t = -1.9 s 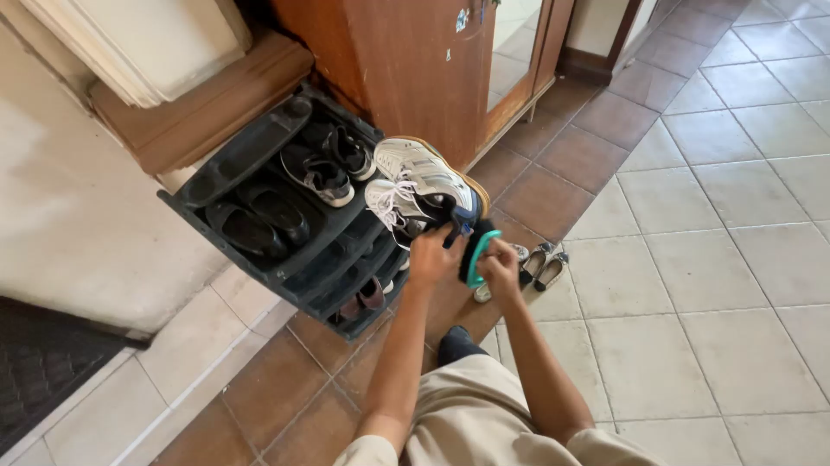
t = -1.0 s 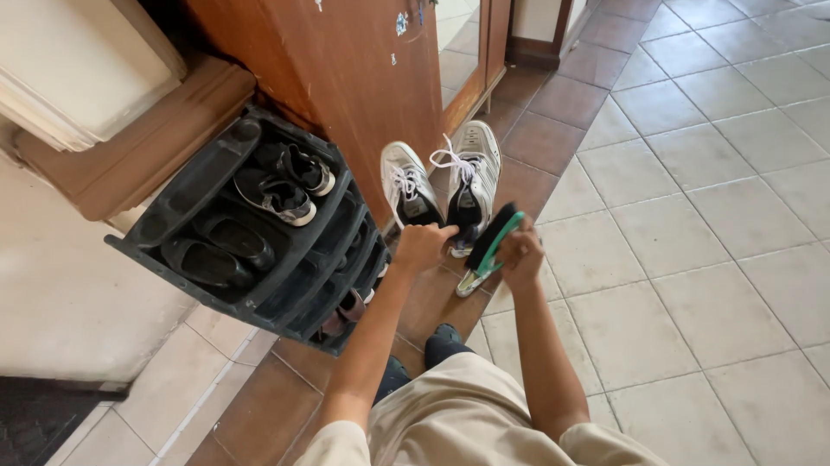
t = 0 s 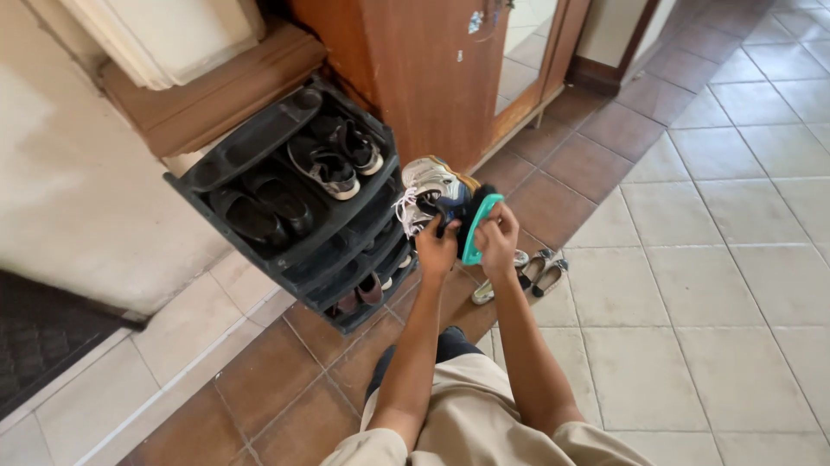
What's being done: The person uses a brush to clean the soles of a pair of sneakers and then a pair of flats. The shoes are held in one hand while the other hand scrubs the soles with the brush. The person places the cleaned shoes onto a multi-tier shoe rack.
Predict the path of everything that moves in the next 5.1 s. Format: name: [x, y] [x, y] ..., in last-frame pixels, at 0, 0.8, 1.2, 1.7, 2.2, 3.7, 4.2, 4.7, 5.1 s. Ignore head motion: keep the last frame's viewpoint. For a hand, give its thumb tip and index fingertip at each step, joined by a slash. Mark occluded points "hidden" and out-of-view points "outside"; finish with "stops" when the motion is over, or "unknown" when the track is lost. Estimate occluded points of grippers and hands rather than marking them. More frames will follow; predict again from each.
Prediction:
green scrub brush with black bristles: [480, 224] [398, 232] [382, 250] [394, 251] [434, 244] [520, 258] [515, 249] [455, 247] [428, 240]
white sneaker with navy heel: [438, 189] [342, 217] [328, 227] [332, 228] [369, 212] [480, 185] [470, 181] [407, 188] [380, 210]
white sneaker with navy heel: [415, 220] [340, 253] [366, 242] [373, 239] [410, 228] [508, 224] [499, 220] [444, 217] [415, 235]
left hand: [454, 219]/[451, 214] [369, 237]/[373, 243] [358, 244]/[355, 242] [359, 240]/[352, 236] [381, 230]/[392, 235] [482, 204]/[482, 207] [468, 197]/[472, 203] [416, 204]/[422, 212] [405, 222]/[403, 224]
right hand: [482, 225]/[490, 222] [390, 239]/[398, 244] [378, 271]/[386, 273] [389, 272]/[403, 277] [423, 264]/[442, 274] [507, 279]/[518, 288] [497, 270]/[512, 282] [443, 269]/[458, 275] [432, 239]/[446, 238]

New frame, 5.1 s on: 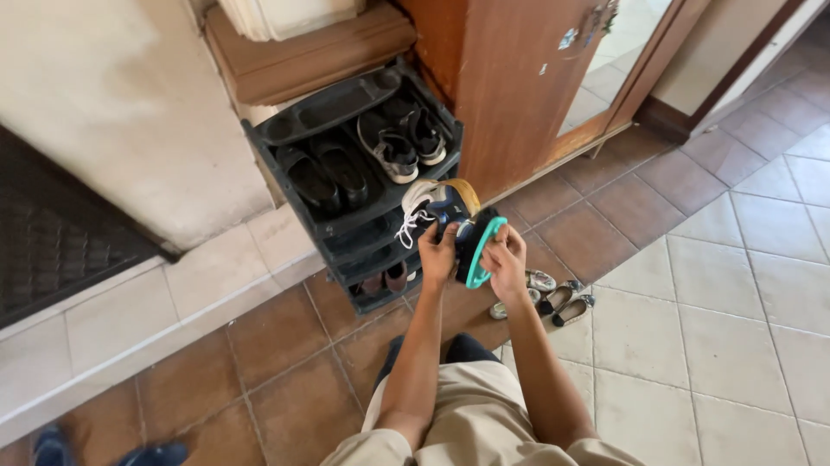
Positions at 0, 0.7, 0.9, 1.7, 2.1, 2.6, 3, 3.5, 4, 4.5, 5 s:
green scrub brush with black bristles: [481, 246] [451, 245] [453, 234] [487, 242] [527, 237] [560, 256] [578, 274] [584, 275] [526, 244] [480, 231] [451, 247]
white sneaker with navy heel: [437, 206] [394, 199] [400, 197] [424, 194] [471, 173] [529, 174] [560, 189] [544, 200] [472, 196] [429, 186] [407, 176]
white sneaker with navy heel: [464, 238] [410, 239] [412, 235] [462, 221] [502, 205] [558, 214] [579, 233] [564, 238] [499, 228] [454, 226] [406, 220]
left hand: [458, 223]/[456, 225] [424, 244]/[423, 249] [429, 240]/[428, 248] [436, 212]/[432, 207] [472, 185]/[475, 185] [517, 177]/[517, 190] [547, 194]/[551, 204] [536, 208]/[540, 212] [485, 204]/[490, 209] [448, 213]/[445, 207] [434, 225]/[429, 215]
right hand: [485, 246]/[500, 249] [447, 236]/[458, 247] [457, 224]/[470, 232] [470, 261]/[487, 273] [508, 252]/[524, 266] [539, 272]/[550, 284] [558, 287]/[565, 299] [567, 292]/[573, 303] [512, 253]/[525, 269] [481, 232]/[497, 240] [452, 242]/[463, 245]

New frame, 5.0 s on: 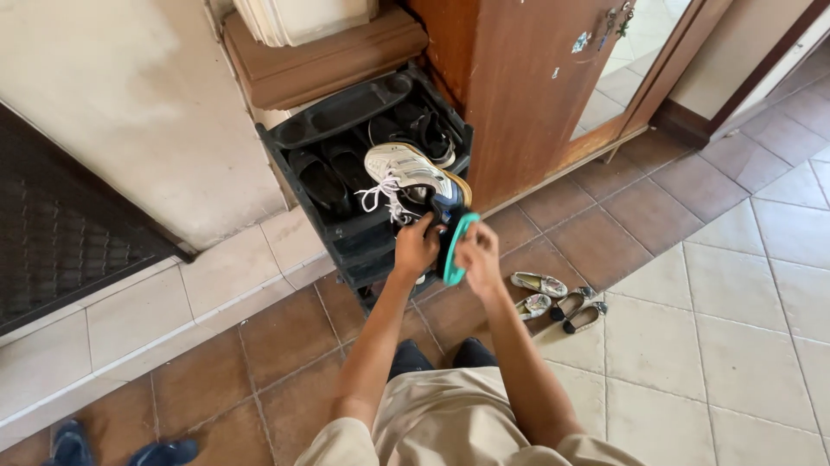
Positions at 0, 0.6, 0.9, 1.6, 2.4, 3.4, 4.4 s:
green scrub brush with black bristles: [456, 247] [452, 241] [469, 245] [535, 258] [566, 284] [541, 269] [453, 256]
white sneaker with navy heel: [415, 177] [401, 173] [418, 176] [503, 185] [543, 204] [509, 203] [429, 193]
white sneaker with navy heel: [412, 220] [400, 219] [459, 217] [523, 226] [555, 246] [524, 242] [425, 234]
left hand: [441, 226]/[436, 216] [435, 223]/[427, 214] [444, 203]/[441, 203] [496, 196]/[501, 201] [532, 210]/[538, 220] [514, 208]/[511, 208] [445, 224]/[441, 218]
right hand: [457, 243]/[468, 246] [443, 259]/[453, 268] [454, 265]/[469, 282] [516, 279]/[526, 293] [544, 299]/[554, 315] [529, 274]/[542, 293] [456, 246]/[472, 246]

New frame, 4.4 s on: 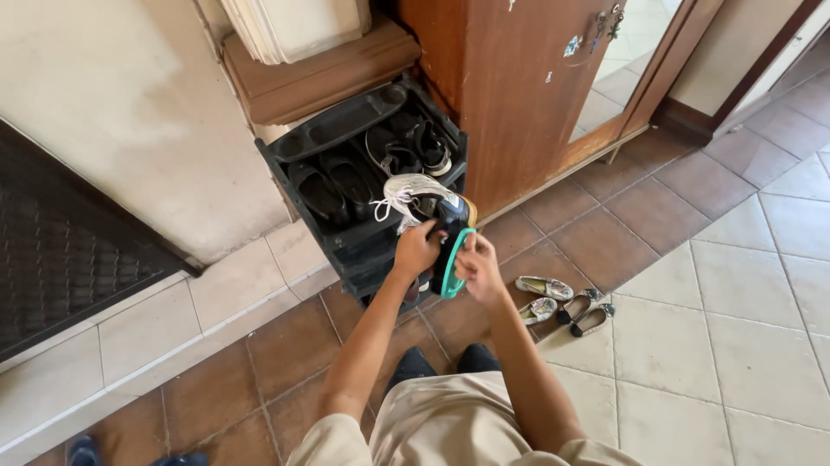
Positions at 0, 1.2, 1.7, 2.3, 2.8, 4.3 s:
green scrub brush with black bristles: [453, 261] [452, 249] [461, 261] [512, 247] [536, 272] [578, 275]
white sneaker with navy heel: [428, 201] [407, 177] [426, 177] [480, 214] [519, 240] [571, 208]
white sneaker with navy heel: [425, 241] [384, 214] [409, 219] [480, 260] [505, 280] [562, 260]
left hand: [445, 231]/[441, 225] [424, 247]/[425, 236] [439, 234]/[446, 224] [489, 223]/[489, 229] [525, 235]/[525, 245] [575, 236]/[567, 245]
right hand: [455, 251]/[471, 251] [467, 242]/[482, 243] [462, 254]/[478, 253] [515, 232]/[533, 235] [549, 262]/[565, 265] [566, 270]/[568, 269]

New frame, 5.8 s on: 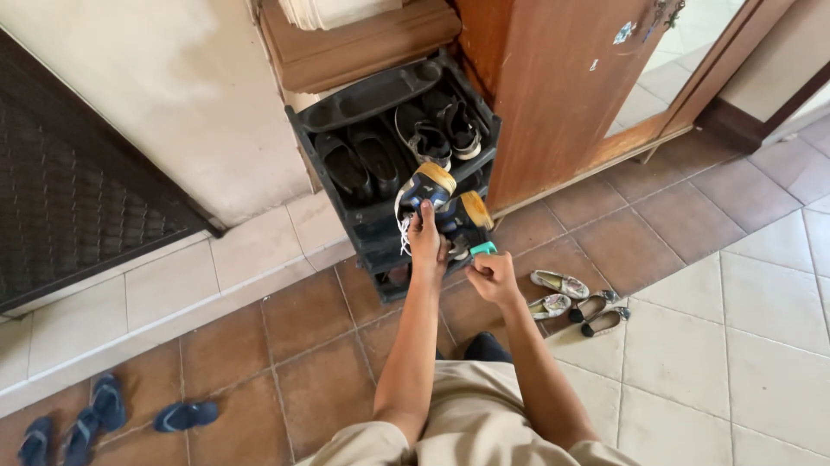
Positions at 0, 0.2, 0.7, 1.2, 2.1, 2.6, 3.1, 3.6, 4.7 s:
green scrub brush with black bristles: [481, 247] [479, 248] [477, 248] [479, 250] [493, 270] [543, 274] [597, 282] [634, 296] [573, 259]
white sneaker with navy heel: [424, 190] [419, 195] [419, 197] [424, 193] [464, 198] [529, 199] [577, 236] [611, 261] [544, 189]
white sneaker with navy heel: [463, 217] [461, 217] [457, 224] [460, 224] [433, 222] [477, 222] [523, 245] [573, 295] [494, 179]
left hand: [427, 206]/[434, 208] [423, 208]/[430, 205] [422, 208]/[426, 210] [440, 206]/[439, 208] [482, 239]/[477, 229] [555, 238]/[535, 240] [599, 267]/[575, 267] [630, 282]/[606, 279] [526, 259]/[520, 239]
right hand: [468, 267]/[488, 279] [467, 265]/[484, 275] [460, 266]/[484, 279] [467, 271]/[485, 277] [490, 264]/[508, 273] [540, 270]/[554, 279] [609, 276]/[621, 296] [661, 291]/[668, 311] [577, 251]/[591, 254]

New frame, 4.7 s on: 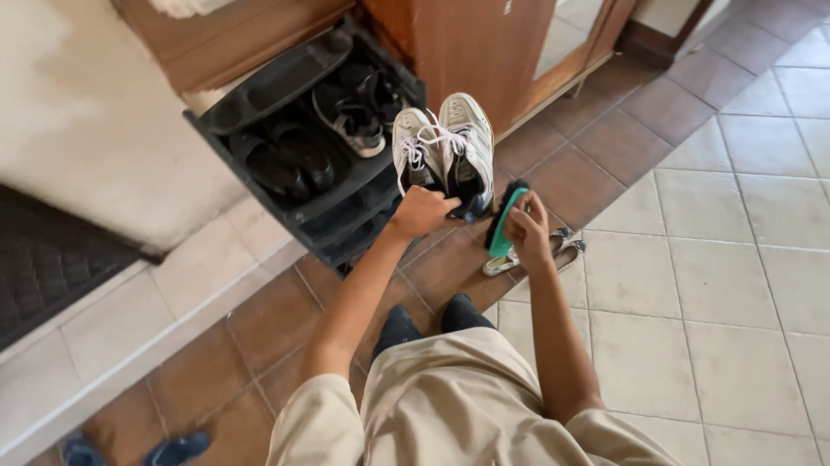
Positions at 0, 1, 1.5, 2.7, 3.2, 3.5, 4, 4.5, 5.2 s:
green scrub brush with black bristles: [506, 217] [503, 136] [526, 109] [497, 187] [458, 174] [440, 160] [431, 170] [455, 182] [575, 189]
white sneaker with navy heel: [467, 153] [442, 103] [482, 94] [452, 185] [422, 169] [411, 160] [407, 168] stops
white sneaker with navy heel: [416, 153] [406, 126] [441, 145] [404, 231] [390, 195] [385, 185] stops
left hand: [465, 226]/[455, 207] [434, 168]/[455, 162] [472, 174]/[470, 138] [443, 258]/[434, 242] [410, 216]/[413, 205] [395, 199]/[396, 187] [383, 194]/[383, 186] [401, 219]/[390, 185] [488, 258]/[487, 238]
right hand: [508, 209]/[521, 209] [450, 184]/[464, 151] [490, 169]/[493, 133] [473, 231]/[468, 202] [430, 209]/[430, 183] [405, 187]/[406, 163] [395, 185]/[406, 161] [435, 201]/[424, 179] [549, 203]/[542, 182]

